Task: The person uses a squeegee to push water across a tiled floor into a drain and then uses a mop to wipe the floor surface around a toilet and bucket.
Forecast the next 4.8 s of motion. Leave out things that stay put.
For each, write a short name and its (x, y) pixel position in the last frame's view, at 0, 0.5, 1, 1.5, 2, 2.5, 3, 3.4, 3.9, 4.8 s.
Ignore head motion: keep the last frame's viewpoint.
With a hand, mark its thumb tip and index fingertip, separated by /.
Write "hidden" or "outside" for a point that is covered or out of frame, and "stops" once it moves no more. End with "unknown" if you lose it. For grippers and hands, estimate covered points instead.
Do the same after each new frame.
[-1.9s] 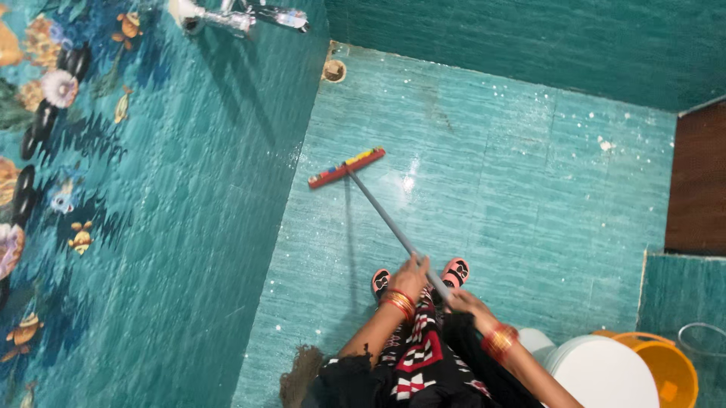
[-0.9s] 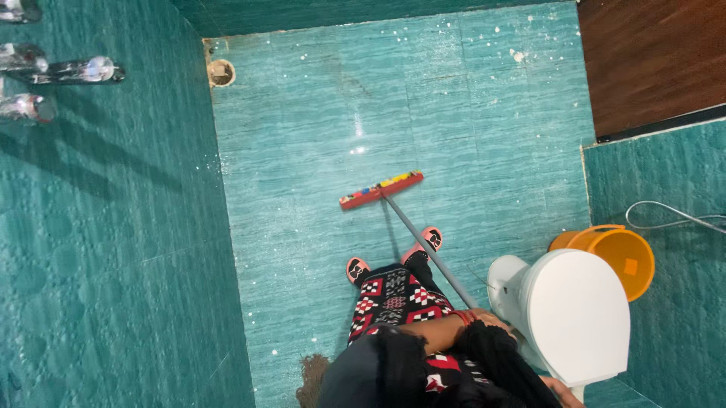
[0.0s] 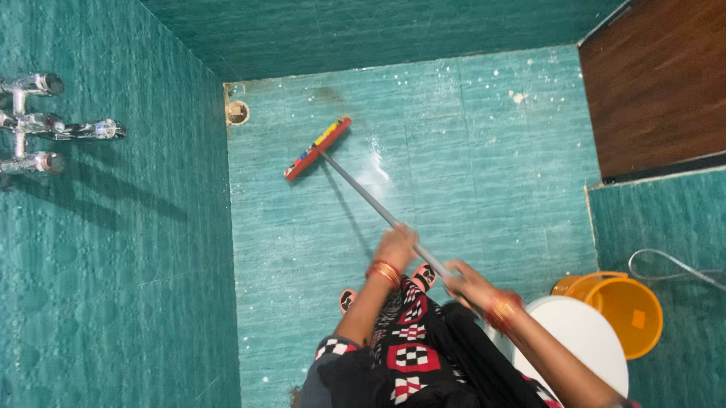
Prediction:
red squeegee with long grey handle: (363, 193) (444, 227) (445, 190) (409, 118) (444, 86) (529, 110) (502, 90) (462, 67) (516, 66) (427, 46)
left hand: (417, 252)/(414, 239) (522, 346)/(522, 338) (509, 260)/(510, 250) (457, 159)/(456, 147) (528, 135)/(524, 127) (659, 140)/(658, 137) (586, 101)/(580, 92) (536, 79)/(517, 62) (630, 76)/(626, 73) (513, 44)/(495, 34)
right hand: (449, 282)/(447, 275) (557, 355)/(552, 338) (560, 299)/(554, 284) (496, 164)/(493, 163) (598, 130)/(578, 130) (662, 97)/(647, 100) (644, 81)/(630, 86) (548, 67)/(545, 71) (695, 69)/(670, 71) (545, 15)/(536, 22)

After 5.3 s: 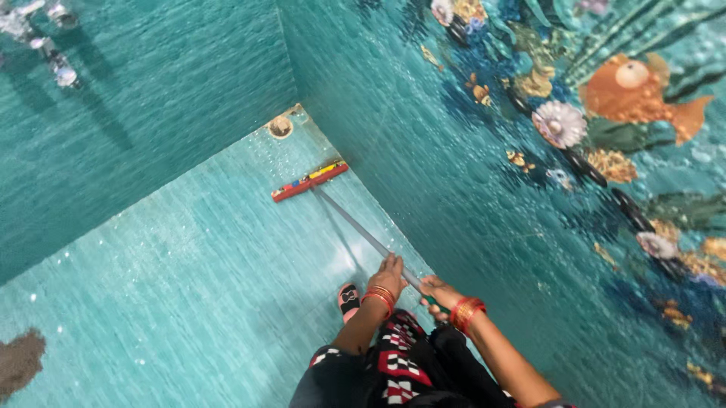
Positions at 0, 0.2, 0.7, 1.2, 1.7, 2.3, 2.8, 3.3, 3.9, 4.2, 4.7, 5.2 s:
red squeegee with long grey handle: (353, 222) (348, 203) (379, 240) (350, 203) (317, 162) (336, 198) (321, 161) (328, 171) (359, 266) (338, 263) (280, 212) (271, 213)
left hand: (407, 282)/(400, 256) (404, 266)/(394, 239) (454, 314)/(455, 295) (416, 259)/(411, 236) (371, 227)/(364, 202) (386, 253)/(379, 231) (367, 282)/(356, 263) (381, 292)/(372, 276) (429, 328)/(436, 299) (408, 327)/(413, 311) (341, 293)/(329, 262) (310, 297)/(297, 266)
right hand: (420, 285)/(419, 283) (410, 253)/(411, 252) (470, 310)/(466, 305) (422, 249)/(422, 251) (373, 190)/(374, 194) (420, 244)/(416, 245) (372, 173)/(377, 186) (400, 191)/(400, 191) (465, 293)/(460, 290) (427, 289)/(425, 290) (341, 249)/(344, 252) (352, 269)/(352, 268)

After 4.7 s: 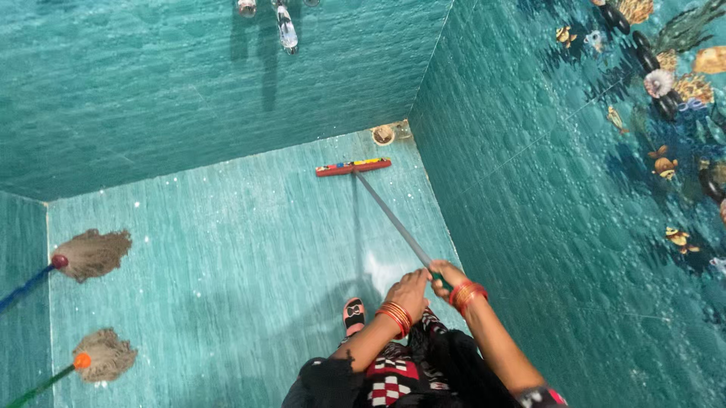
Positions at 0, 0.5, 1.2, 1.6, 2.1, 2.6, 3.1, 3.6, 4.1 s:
red squeegee with long grey handle: (387, 212) (385, 209) (378, 207) (380, 185) (410, 220) (375, 222) (258, 191) (274, 172) (341, 147)
left hand: (426, 303)/(424, 271) (398, 296)/(395, 264) (392, 303)/(391, 288) (387, 311)/(383, 298) (422, 314)/(418, 303) (417, 286)/(410, 259) (350, 206)/(334, 192) (350, 170)/(327, 163) (426, 126)/(412, 122)
right hand: (431, 264)/(432, 269) (446, 286)/(441, 285) (424, 257)/(426, 267) (422, 226)/(424, 231) (472, 331)/(473, 301) (486, 297)/(475, 275) (370, 212)/(361, 196) (366, 165)/(360, 156) (468, 118)/(457, 115)

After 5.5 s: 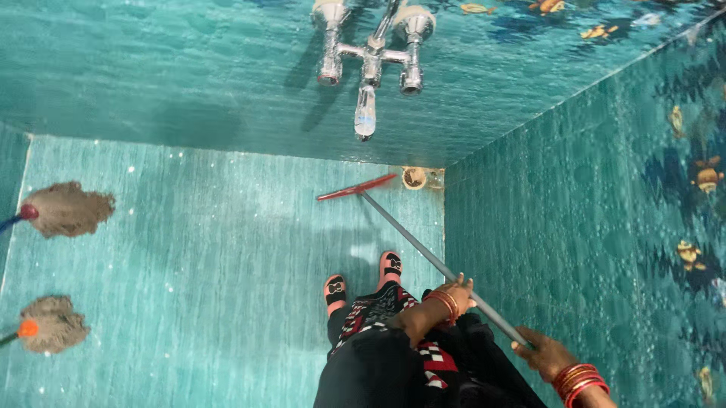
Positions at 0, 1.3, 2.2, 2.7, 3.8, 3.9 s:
red squeegee with long grey handle: (408, 237) (343, 297) (322, 315) (306, 255) (323, 234) (334, 229)
left hand: (476, 302)/(472, 277) outside/(362, 385) outside/(281, 405) (224, 314)/(254, 310) (202, 310)/(248, 275) (224, 290)/(259, 259)
right hand: (510, 344)/(514, 331) outside outside (250, 310)/(236, 314) (281, 270)/(269, 272) (294, 255)/(284, 256)

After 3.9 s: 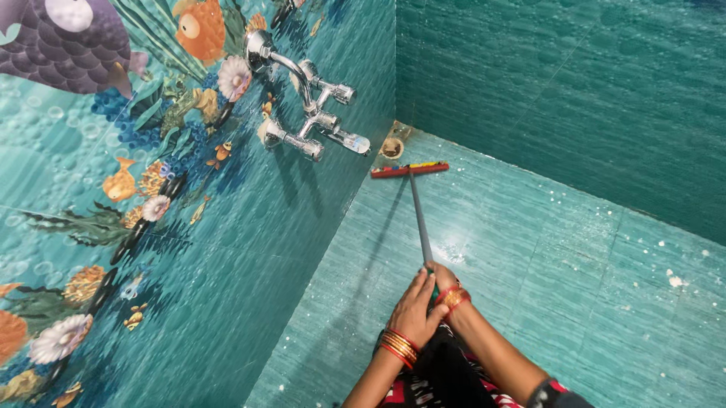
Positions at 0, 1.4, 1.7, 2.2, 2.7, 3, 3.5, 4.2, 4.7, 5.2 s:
red squeegee with long grey handle: (421, 220) (440, 201) (445, 227) (459, 222) (533, 212) (532, 189) (516, 140) (508, 133) (505, 114) (518, 125)
left hand: (448, 309)/(431, 274) (432, 316)/(424, 289) (462, 318)/(458, 291) (501, 300)/(498, 277) (609, 282)/(602, 259) (640, 258)/(634, 230) (630, 158)/(615, 142) (622, 138)/(603, 124) (624, 126)/(591, 111) (630, 137)/(600, 124)
right hand: (429, 262)/(426, 270) (456, 250)/(451, 254) (477, 283)/(472, 288) (511, 296)/(511, 285) (642, 288)/(627, 267) (649, 247)/(632, 229) (636, 154)/(611, 145) (599, 126)/(578, 123) (591, 103)/(568, 99) (620, 113)/(594, 109)

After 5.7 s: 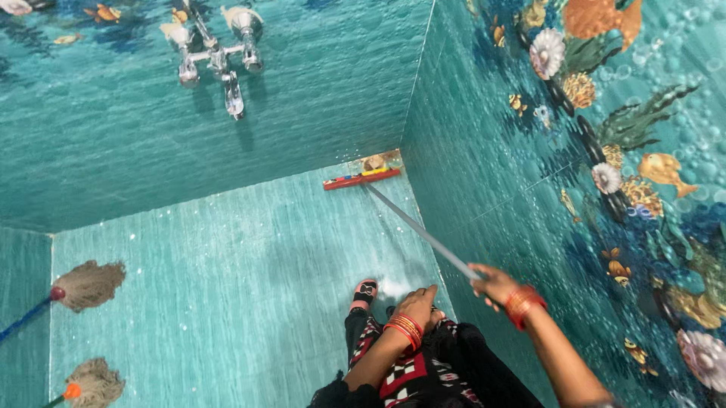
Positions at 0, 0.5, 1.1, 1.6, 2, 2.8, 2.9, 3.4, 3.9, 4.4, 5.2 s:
red squeegee with long grey handle: (408, 220) (412, 223) (412, 248) (376, 264) (334, 242) (86, 265) (40, 277) outside outside outside outside
left hand: (441, 314)/(434, 287) (448, 326)/(442, 301) (449, 339)/(442, 318) (396, 339)/(386, 329) (308, 345)/(301, 333) (122, 257)/(95, 249) (98, 258)/(68, 252) outside outside outside outside
right hand: (472, 285)/(469, 265) (463, 272)/(461, 257) (477, 326)/(474, 304) (448, 310)/(438, 313) (372, 235)/(375, 227) (84, 246)/(86, 247) (44, 265)/(45, 265) outside outside outside outside

